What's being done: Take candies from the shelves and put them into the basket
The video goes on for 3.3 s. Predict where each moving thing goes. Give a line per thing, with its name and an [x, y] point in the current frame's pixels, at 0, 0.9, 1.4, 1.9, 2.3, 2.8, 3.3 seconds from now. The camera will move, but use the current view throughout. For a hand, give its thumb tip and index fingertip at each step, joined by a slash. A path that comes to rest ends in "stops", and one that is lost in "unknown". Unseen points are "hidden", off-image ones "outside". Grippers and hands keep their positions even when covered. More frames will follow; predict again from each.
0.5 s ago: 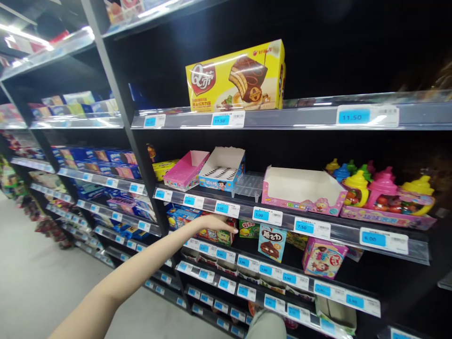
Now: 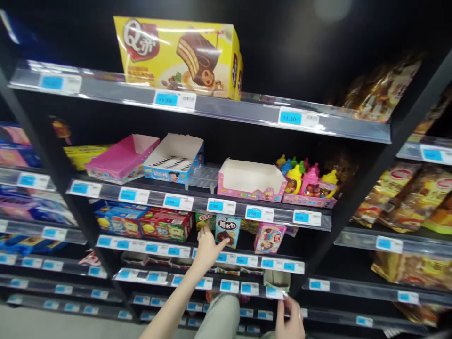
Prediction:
teal chocolate mushroom snack box: [227, 231] [272, 237] [268, 238] stops
pink snack box: [269, 238] [301, 237] [294, 241] stops
green and red snack box: [205, 221] [205, 221] [208, 222] [204, 227] [201, 231] [198, 272] [224, 242]
left hand: [225, 239]/[210, 222] [270, 255]/[260, 230] [206, 212]/[203, 202] unknown
right hand: [283, 297]/[284, 293] [286, 239]/[308, 235] [262, 263]/[276, 251] [237, 273]/[239, 264] [230, 266]/[229, 258] [239, 263]/[229, 245] [239, 247]/[244, 234]

